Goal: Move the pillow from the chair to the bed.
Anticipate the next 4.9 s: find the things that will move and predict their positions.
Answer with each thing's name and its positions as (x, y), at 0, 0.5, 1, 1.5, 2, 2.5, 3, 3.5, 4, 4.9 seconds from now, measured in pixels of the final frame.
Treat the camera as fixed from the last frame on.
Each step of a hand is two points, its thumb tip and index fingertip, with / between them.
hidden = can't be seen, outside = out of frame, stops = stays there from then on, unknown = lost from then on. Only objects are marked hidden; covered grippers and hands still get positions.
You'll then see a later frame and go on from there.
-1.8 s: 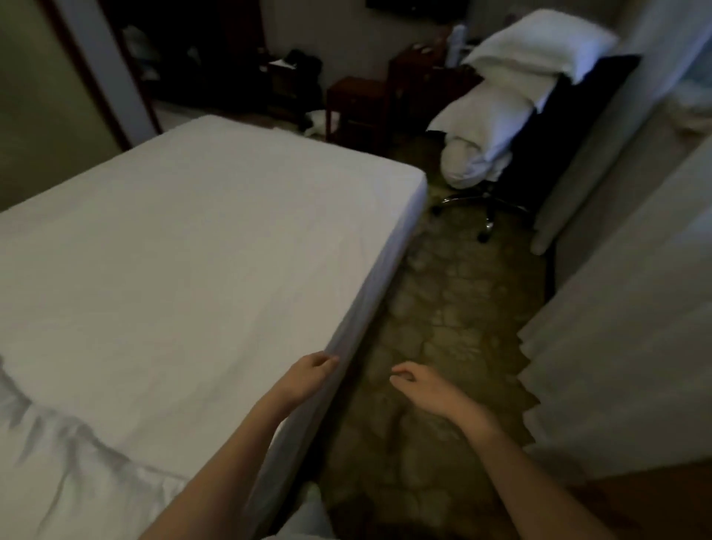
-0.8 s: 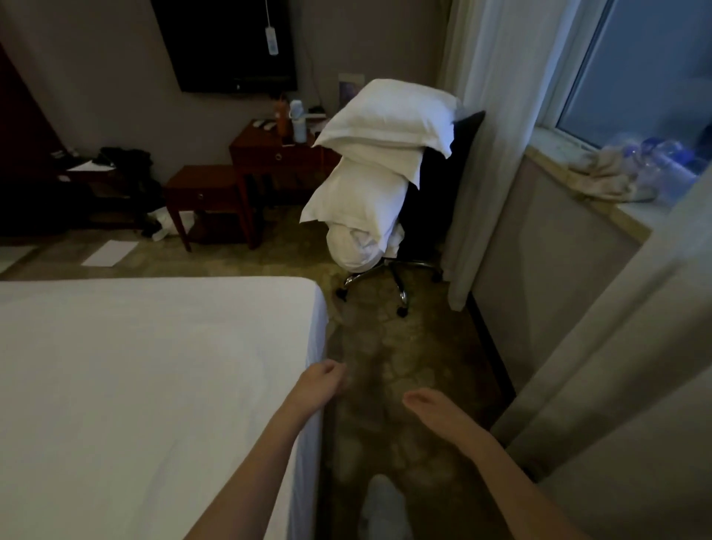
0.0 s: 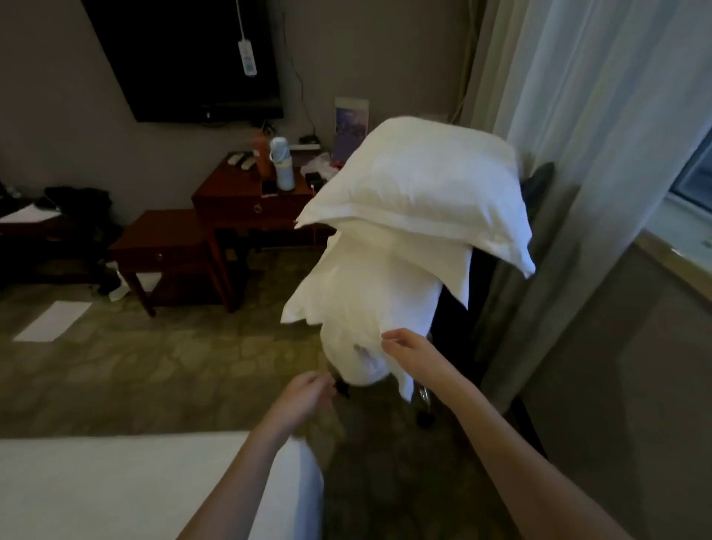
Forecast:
white pillow: (423, 184) (423, 184) (431, 200) (435, 199) (415, 168) (299, 239) outside outside hidden hidden
left hand: (328, 375)/(339, 385) (386, 166)/(395, 169) (393, 142)/(378, 149) (399, 131)/(380, 154) (350, 102)/(350, 107) (152, 189)/(155, 196) outside unknown
right hand: (382, 338)/(382, 333) (439, 167)/(434, 162) (486, 158)/(507, 165) (493, 154)/(506, 182) (483, 90)/(479, 95) (330, 124)/(326, 129) (69, 379)/(58, 385) outside unknown

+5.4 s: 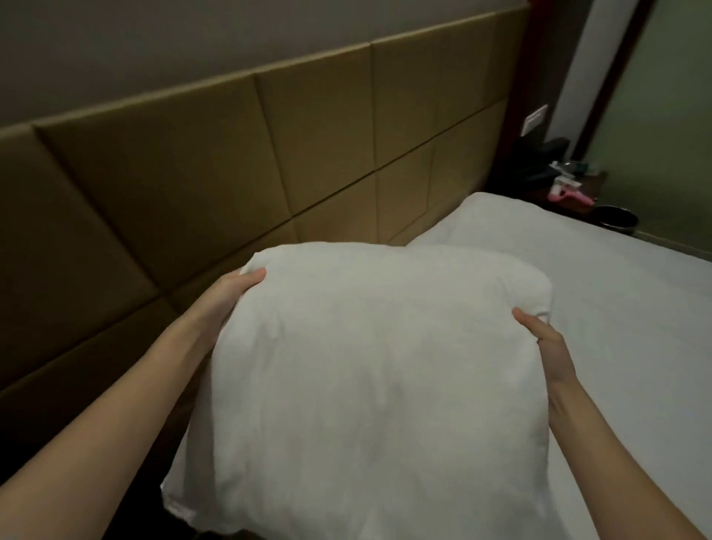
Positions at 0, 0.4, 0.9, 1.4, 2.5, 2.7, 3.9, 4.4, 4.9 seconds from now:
white pillow: (378, 390) (383, 335) (384, 342) (369, 349) (370, 358) (378, 349) (375, 354) (380, 339) (380, 339)
left hand: (267, 271)/(277, 265) (321, 279)/(313, 270) (272, 350)/(278, 366) (246, 348)/(252, 354) (252, 402)/(253, 409) (245, 375)/(258, 392) (393, 297)/(397, 280) (398, 278)/(405, 268) (385, 293)/(389, 281)
right hand: (511, 311)/(497, 300) (426, 352)/(438, 345) (393, 401)/(434, 430) (366, 400)/(380, 414) (371, 456)/(408, 468) (362, 431)/(405, 438) (463, 412)/(468, 413) (473, 309)/(501, 313) (510, 314)/(532, 328)

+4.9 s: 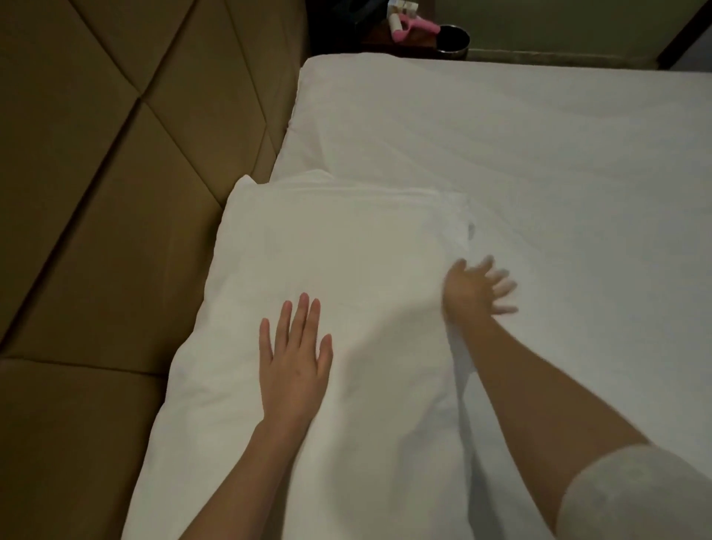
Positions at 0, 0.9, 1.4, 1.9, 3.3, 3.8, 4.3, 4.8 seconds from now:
left hand: (323, 337)/(311, 304) outside outside outside outside unknown
right hand: (494, 260)/(521, 263) outside outside unknown

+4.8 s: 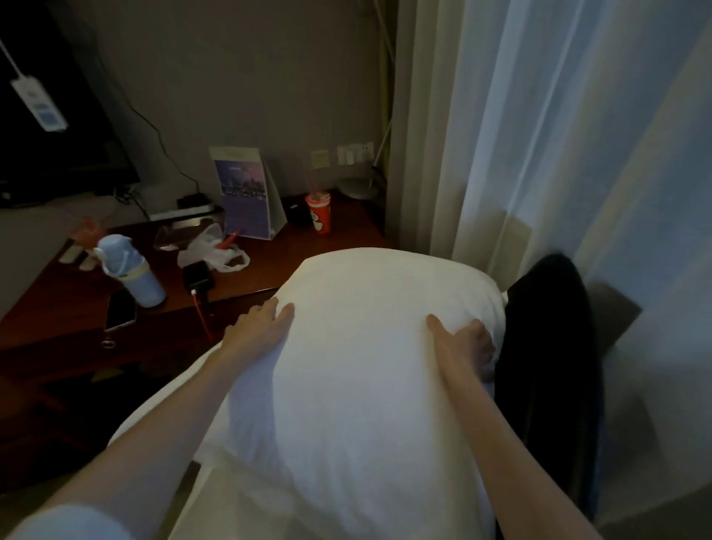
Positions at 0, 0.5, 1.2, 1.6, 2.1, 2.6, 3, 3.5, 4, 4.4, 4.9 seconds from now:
white pillow: (356, 390) (368, 379) (226, 423) outside outside outside outside outside hidden hidden hidden
left hand: (291, 305)/(276, 300) (304, 290)/(297, 307) (17, 381)/(57, 375) outside unknown
right hand: (431, 314)/(477, 323) (444, 317)/(469, 344) (285, 305)/(291, 317) outside outside outside outside outside unknown

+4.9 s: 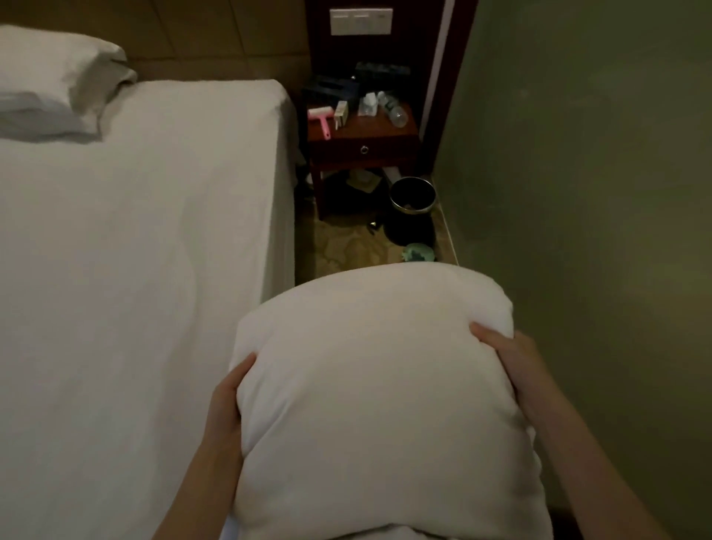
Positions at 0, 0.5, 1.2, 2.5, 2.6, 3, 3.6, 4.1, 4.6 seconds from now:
white pillow: (378, 401) (342, 209) (262, 115) (192, 91) (193, 96) (213, 99) (207, 101) (177, 96) (191, 92)
left hand: (261, 357)/(283, 356) (245, 181)/(263, 181) (179, 89)/(190, 97) (186, 80)/(180, 104) (191, 71)/(188, 99) (216, 75)/(227, 91) (144, 97)/(157, 111) (121, 97)/(128, 112) (169, 72)/(160, 72)
right hand: (471, 325)/(473, 323) (378, 126)/(379, 130) (271, 46)/(273, 53) (208, 35)/(219, 51) (219, 43)/(231, 66) (243, 44)/(254, 50) (166, 48)/(179, 63) (144, 45)/(145, 46) (148, 69)/(140, 66)

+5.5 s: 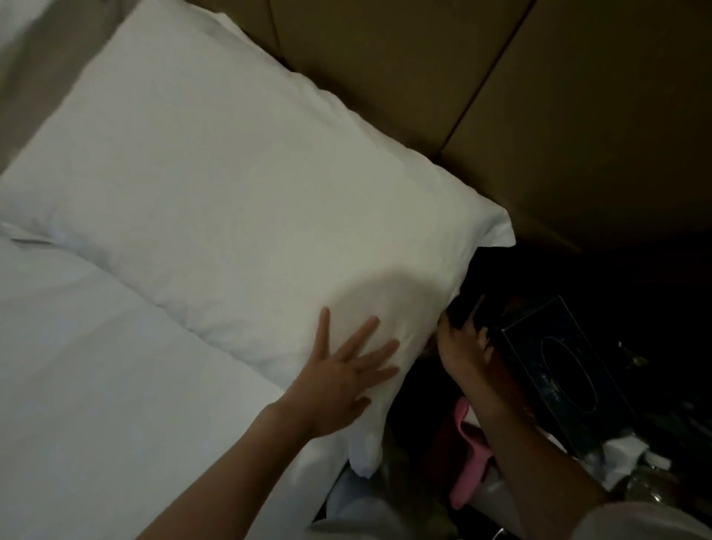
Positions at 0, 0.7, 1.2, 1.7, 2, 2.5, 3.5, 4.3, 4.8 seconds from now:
left hand: (362, 401)/(390, 364) (357, 272)/(361, 231) (254, 199)/(236, 164) (199, 236)/(185, 202) (210, 256)/(197, 218) (212, 392)/(175, 329) outside outside unknown
right hand: (440, 314)/(459, 307) (485, 259)/(493, 250) (285, 121)/(284, 97) (248, 82)/(261, 63) (229, 147)/(234, 115) (354, 368)/(350, 318) outside unknown

